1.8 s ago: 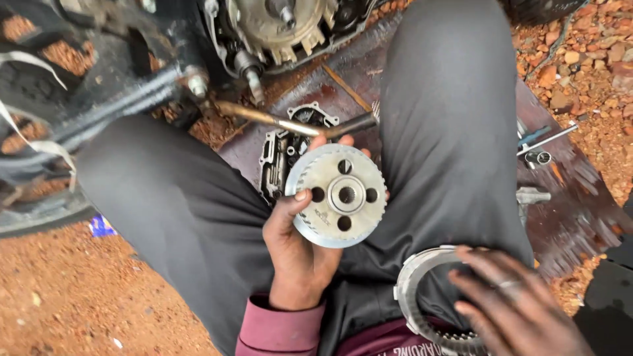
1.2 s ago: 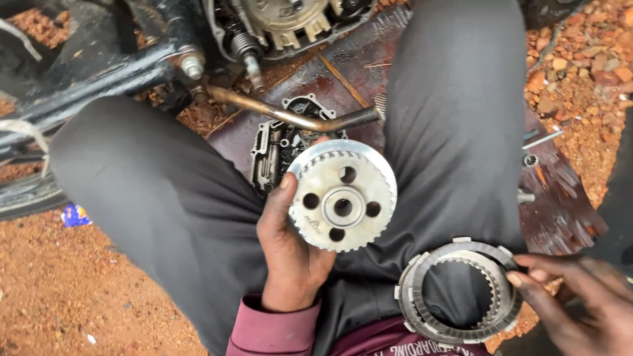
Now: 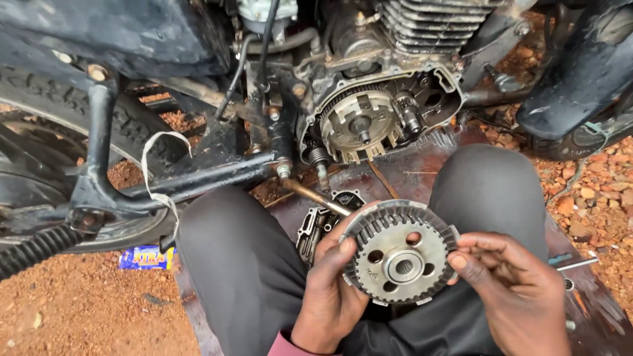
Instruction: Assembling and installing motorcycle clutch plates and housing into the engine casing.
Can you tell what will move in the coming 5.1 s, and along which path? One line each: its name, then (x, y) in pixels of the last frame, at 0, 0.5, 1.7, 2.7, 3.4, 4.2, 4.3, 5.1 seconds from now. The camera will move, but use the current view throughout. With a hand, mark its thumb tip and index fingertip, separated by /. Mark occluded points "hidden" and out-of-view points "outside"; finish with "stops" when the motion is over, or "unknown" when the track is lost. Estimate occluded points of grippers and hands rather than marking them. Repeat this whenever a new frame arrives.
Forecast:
silver splined clutch hub: (403, 262) (387, 265) (378, 246) (376, 232) (377, 246) (378, 255) (379, 253) (407, 259)
dark tabbed friction plate: (400, 253) (391, 251) (377, 236) (370, 229) (368, 240) (369, 250) (371, 247) (400, 250)
toothed steel clutch plate: outside outside hidden hidden (537, 279) hidden hidden (473, 246)
left hand: (342, 240)/(378, 208) (336, 223)/(377, 216) (328, 212)/(362, 205) (310, 219)/(344, 207) (311, 222)/(349, 214) (313, 224)/(356, 214) (315, 223)/(358, 214) (364, 230)/(375, 218)
right hand: (458, 260)/(460, 242) (518, 318)/(515, 300) outside (566, 296)/(576, 276) (479, 334)/(508, 297) (534, 234)/(547, 197) (537, 256)/(550, 219) (536, 257)/(509, 257)

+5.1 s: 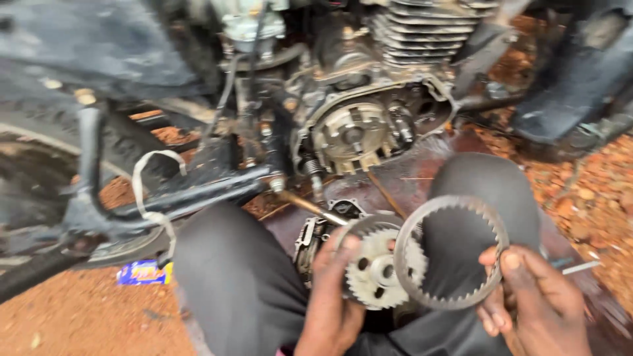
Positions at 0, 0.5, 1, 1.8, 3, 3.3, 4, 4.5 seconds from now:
toothed steel clutch plate: (451, 252) (476, 268) (411, 276) (399, 271) (393, 268) (393, 267) (388, 266) (505, 287)
left hand: (342, 240)/(354, 227) (356, 250)/(359, 225) (356, 245)/(364, 226) (339, 241)/(359, 225) (327, 240)/(356, 223) (329, 239)/(356, 223) (343, 245)/(357, 220) (330, 237)/(351, 221)
right hand: (516, 258)/(490, 259) (516, 300)/(497, 295) (406, 333)/(397, 308) (461, 277)/(449, 263) (448, 276)/(441, 258) (449, 275)/(441, 258) (442, 278)/(439, 260) (544, 311)/(548, 304)

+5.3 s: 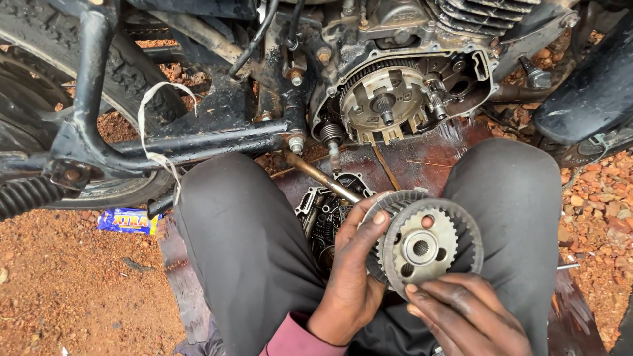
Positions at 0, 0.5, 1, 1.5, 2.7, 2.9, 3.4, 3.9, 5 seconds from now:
silver splined clutch hub: (418, 245) (418, 246) (417, 247) (416, 249) (416, 253) (411, 255) (403, 242) (413, 254) (413, 257)
toothed steel clutch plate: (432, 250) (430, 253) (542, 269) (416, 251) (412, 246) (415, 248) (406, 236) (413, 246) (408, 250)
dark tabbed friction plate: outside outside outside outside outside outside outside outside (482, 293)
left hand: (379, 214)/(390, 199) (383, 216)/(392, 199) (380, 215)/(390, 201) (371, 214)/(393, 202) (371, 209)/(403, 207) (375, 208)/(406, 207) (364, 201)/(390, 196) (369, 209)/(398, 204) (362, 208)/(392, 210)
right hand: (409, 312)/(414, 287) (410, 317)/(410, 295) (607, 280)/(602, 286) (475, 266)/(467, 249) (459, 269)/(449, 245) (493, 298)/(487, 276) outside outside (515, 341)/(519, 317)

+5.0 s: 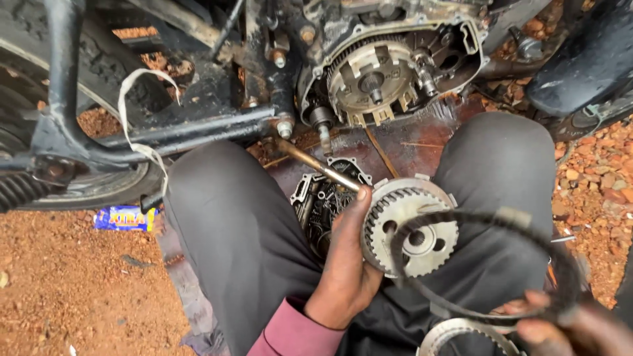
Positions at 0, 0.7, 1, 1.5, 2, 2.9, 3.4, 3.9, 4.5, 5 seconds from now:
silver splined clutch hub: (413, 235) (429, 240) (424, 239) (411, 229) (413, 226) (420, 234) (419, 236) (426, 243) stops
dark tabbed friction plate: (485, 269) (426, 233) (425, 231) (415, 220) (415, 217) (426, 226) (424, 230) (430, 236) stops
toothed steel clutch plate: (468, 346) (468, 346) (468, 346) outside outside (473, 298) (467, 297) (465, 266) (434, 250) (428, 242)
left hand: (359, 189)/(390, 190) (382, 207)/(411, 192) (372, 196)/(402, 195) (348, 191)/(383, 182) (352, 190)/(386, 182) (367, 191)/(399, 189) (367, 195)/(397, 192) (375, 200)/(402, 195) (397, 216)/(412, 198) (366, 200)/(403, 195)
right hand: (520, 315)/(523, 292) (481, 256)/(485, 234) (475, 258)/(475, 236) (474, 344)/(478, 314) outside (538, 301)/(524, 293) (530, 300)/(517, 291) (446, 334)/(441, 320) (494, 281)/(496, 271) (486, 268)/(475, 251)

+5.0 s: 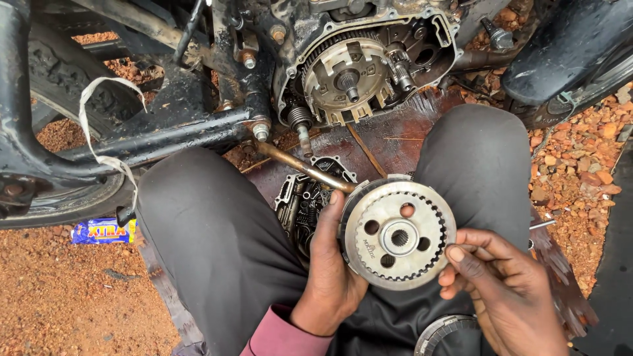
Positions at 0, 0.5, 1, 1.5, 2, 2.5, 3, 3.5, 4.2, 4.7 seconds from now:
silver splined clutch hub: (399, 235) (397, 235) (401, 239) (408, 244) (395, 235) (404, 239) (407, 245) (412, 250) (368, 224) (370, 226)
dark tabbed friction plate: (460, 346) (460, 346) (460, 346) (460, 346) outside outside (454, 274) (408, 245) (366, 223) (366, 224)
toothed steel clutch plate: hidden hidden hidden hidden hidden (444, 341) (387, 300) (387, 300) (388, 300) (463, 355)
left hand: (335, 197)/(373, 191) (331, 197)/(370, 191) (361, 208)/(388, 191) (367, 205)/(394, 196) (352, 196)/(382, 189) (355, 197)/(386, 190) (350, 201)/(383, 197) (376, 222)/(399, 200) (306, 201)/(333, 186) (299, 202)/(334, 185)
right hand: (458, 256)/(448, 240) (453, 258)/(447, 241) (452, 261)/(456, 237) (451, 268)/(450, 232) (490, 344)/(491, 323) (547, 341)/(552, 316) (534, 297)/(536, 271) (461, 272)/(468, 254) (449, 350)/(416, 314) outside/(523, 346)

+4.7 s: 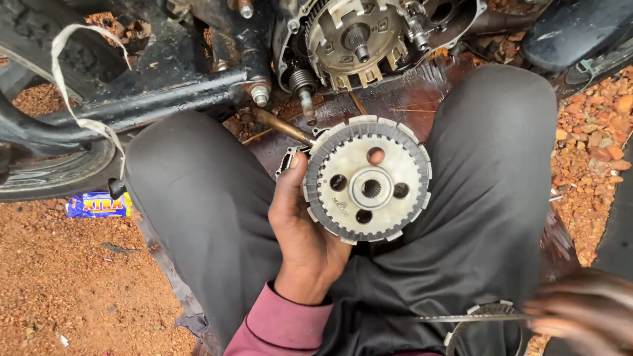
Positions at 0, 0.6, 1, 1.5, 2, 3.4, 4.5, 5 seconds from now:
silver splined clutch hub: (371, 185) (393, 198) (392, 199) (394, 202) (395, 201) (399, 209) (399, 205) (396, 204)
dark tabbed friction plate: (367, 179) (390, 191) (388, 191) (387, 194) (387, 195) (387, 199) (391, 196) hidden
toothed steel clutch plate: (465, 318) (443, 237) (491, 246) (419, 235) (463, 234) (400, 212) (396, 203) (392, 200)
left hand: (294, 159)/(332, 141) (332, 164)/(370, 155) (334, 165)/(376, 155) (341, 166)/(391, 156) (342, 168)/(375, 155) (346, 175)/(380, 161) (330, 167)/(366, 158) (326, 165)/(372, 156)
right hand: (538, 331)/(523, 310) (503, 244)/(486, 241) (543, 306)/(520, 283) (435, 306)/(413, 272) (534, 254)/(529, 240) (413, 283)/(401, 262) (461, 217)/(456, 205) (453, 217)/(453, 198)

